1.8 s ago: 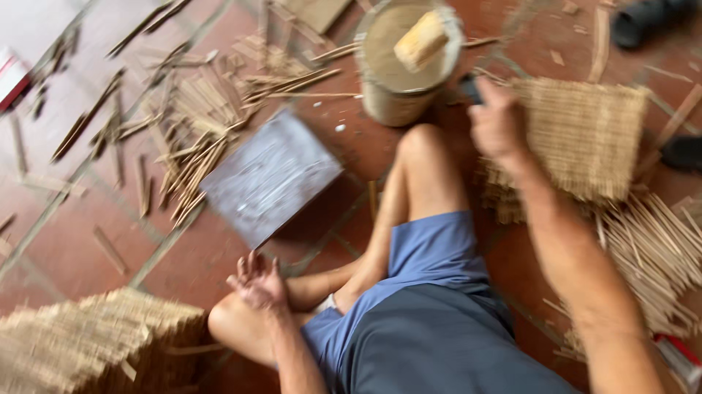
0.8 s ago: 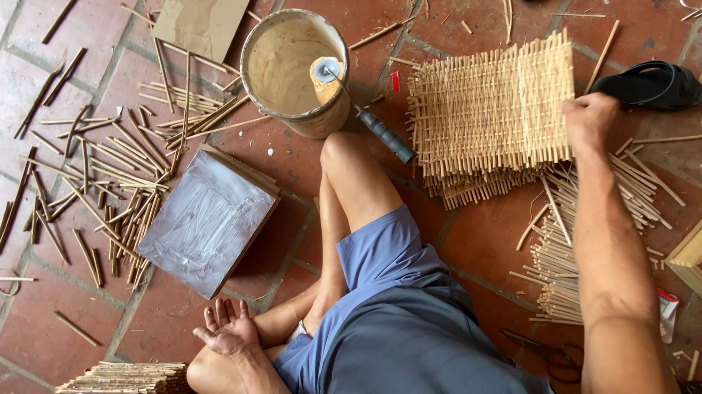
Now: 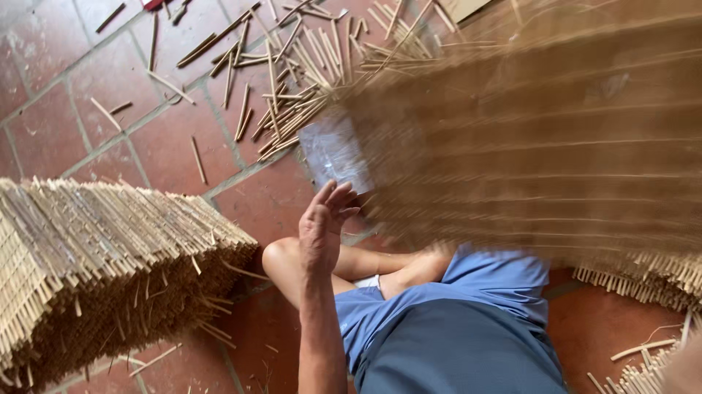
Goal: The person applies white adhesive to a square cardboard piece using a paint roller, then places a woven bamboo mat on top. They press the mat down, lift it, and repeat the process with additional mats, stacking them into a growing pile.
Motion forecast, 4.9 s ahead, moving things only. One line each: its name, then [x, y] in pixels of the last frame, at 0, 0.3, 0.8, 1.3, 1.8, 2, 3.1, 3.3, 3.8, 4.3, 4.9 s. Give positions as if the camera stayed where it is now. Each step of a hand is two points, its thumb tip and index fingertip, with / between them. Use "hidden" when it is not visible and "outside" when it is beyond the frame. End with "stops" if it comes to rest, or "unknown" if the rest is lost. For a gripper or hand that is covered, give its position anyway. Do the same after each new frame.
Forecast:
woven bamboo mat: [537, 142] [364, 184] [353, 168] [355, 168] [360, 168] [365, 187] [386, 166] [384, 166] [351, 186] [387, 167] [232, 145]
left hand: [315, 208]/[328, 190] [302, 223]/[301, 210] [303, 190]/[299, 179] [306, 196]/[299, 190] [310, 196]/[303, 192] [314, 212]/[310, 207] [303, 211]/[298, 201] [294, 220]/[287, 209] [272, 243]/[265, 236] [279, 232]/[277, 223] [103, 244]/[97, 231]
right hand: [620, 170]/[629, 152] [419, 158]/[419, 150] [412, 144]/[419, 132] [415, 149]/[420, 140] [422, 150]/[423, 147] [426, 167]/[428, 163] [453, 164]/[452, 154] [455, 166]/[455, 157] [446, 187]/[448, 178] [469, 169]/[470, 156] [326, 92]/[306, 73]

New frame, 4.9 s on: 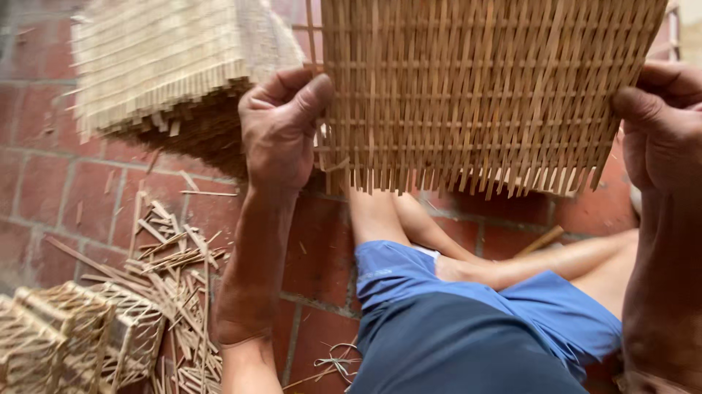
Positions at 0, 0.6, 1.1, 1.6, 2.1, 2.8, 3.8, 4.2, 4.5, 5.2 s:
woven bamboo mat: [477, 77] outside [150, 6] [164, 21] [179, 74] [179, 74] hidden hidden hidden hidden
stack of brown cardboard sheets: [512, 127] [512, 127] [512, 127] [512, 127] [512, 127] [499, 159] [500, 169] [504, 179] [507, 192] [507, 201]
left hand: [319, 88]/[318, 74] outside [79, 27]/[65, 21] [98, 41]/[80, 30] [214, 147]/[196, 126] [457, 137]/[452, 142] [440, 166]/[432, 150] [439, 201]/[426, 157] [438, 232]/[427, 177] [451, 227]/[430, 165]
right hand: [614, 86]/[606, 55] outside outside outside/[245, 4] [502, 37]/[509, 60] [593, 134]/[556, 149] [589, 160]/[567, 149] [586, 197]/[587, 157] [571, 198]/[616, 158] [629, 176]/[627, 142]

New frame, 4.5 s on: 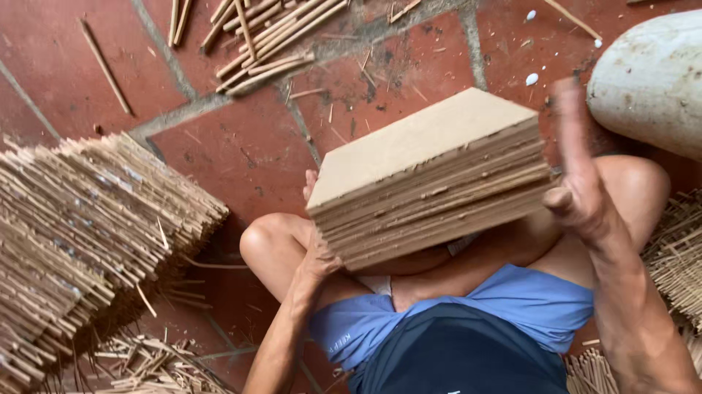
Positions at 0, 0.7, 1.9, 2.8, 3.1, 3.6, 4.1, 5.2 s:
stack of brown cardboard sheets: [428, 181] [432, 165] [442, 158] [398, 102] [401, 109] [400, 110] [401, 119] [401, 119]
left hand: [372, 244]/[323, 186] [384, 222]/[317, 174] [369, 210]/[317, 171] [314, 124]/[320, 113] [323, 128]/[329, 122] [316, 120]/[321, 115] [354, 147]/[342, 125] [365, 177]/[371, 152]
right hand: [514, 225]/[563, 99] [592, 159]/[573, 45] [523, 134]/[511, 90] [479, 86]/[471, 71] [475, 93]/[470, 77] [467, 83]/[517, 28] [685, 230]/outside outside

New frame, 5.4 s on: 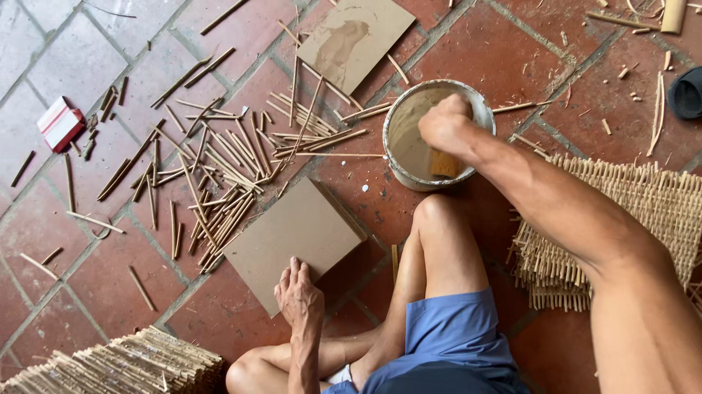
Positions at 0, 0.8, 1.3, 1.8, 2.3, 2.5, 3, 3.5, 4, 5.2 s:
paint roller with dark handle: [444, 163] [448, 95] [468, 26] [272, 219] [272, 227] [288, 211] [250, 226] [284, 181] [325, 187] [260, 237]
left hand: [302, 281]/[302, 263] [281, 284]/[261, 282] [279, 282]/[271, 275] [279, 280]/[273, 272] [289, 282]/[282, 275] [290, 281]/[284, 274] [289, 283]/[284, 275] [292, 282]/[286, 275] [288, 282]/[282, 275] [269, 288]/[273, 275]
right hand: [443, 135]/[444, 135] [524, 144]/[513, 142] [529, 123]/[511, 126] [335, 196]/[322, 184] [318, 193]/[307, 182] [327, 165]/[310, 162] [275, 175]/[265, 176] [306, 143]/[299, 138] [358, 150]/[341, 145] [309, 257]/[306, 234]

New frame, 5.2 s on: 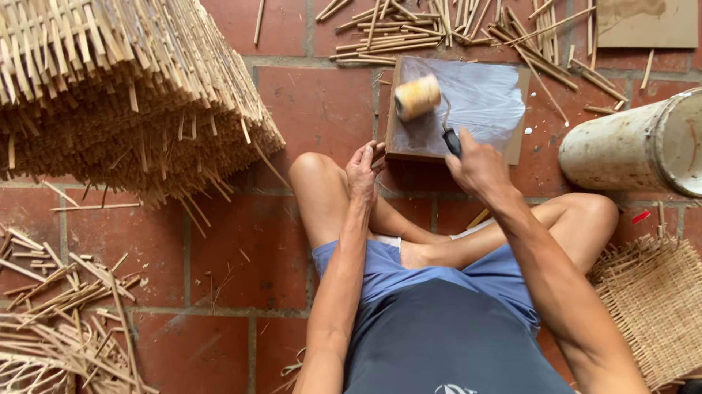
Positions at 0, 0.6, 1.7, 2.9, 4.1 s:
paint roller with dark handle: [418, 96] [410, 112] [534, 72] [460, 79] [621, 164]
left hand: [368, 143]/[375, 136] [339, 150]/[356, 140] [332, 150]/[346, 142] [339, 152]/[355, 144] [316, 152]/[341, 147]
right hand: [448, 154]/[461, 133] [412, 178]/[430, 158] [540, 147]/[548, 142] [444, 142]/[454, 138] [562, 249]/[588, 235]

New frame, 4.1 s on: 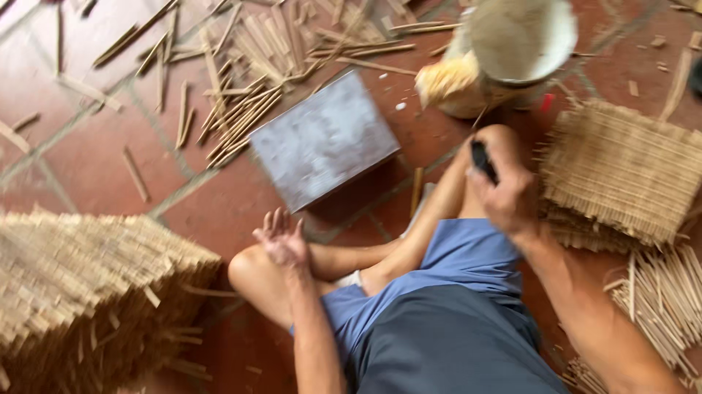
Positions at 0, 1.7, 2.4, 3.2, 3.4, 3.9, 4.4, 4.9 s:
paint roller with dark handle: [449, 80] hidden [524, 63] stops
woven bamboo mat: [620, 170] hidden [323, 173] [313, 154] [313, 152] [320, 149] [328, 140] [333, 136]
left hand: [251, 231]/[268, 212] [285, 198]/[285, 184] [275, 220]/[269, 209] [273, 198]/[264, 191] [274, 193]/[264, 185] [274, 194]/[263, 188] [265, 161]/[260, 161] [268, 147]/[265, 146]

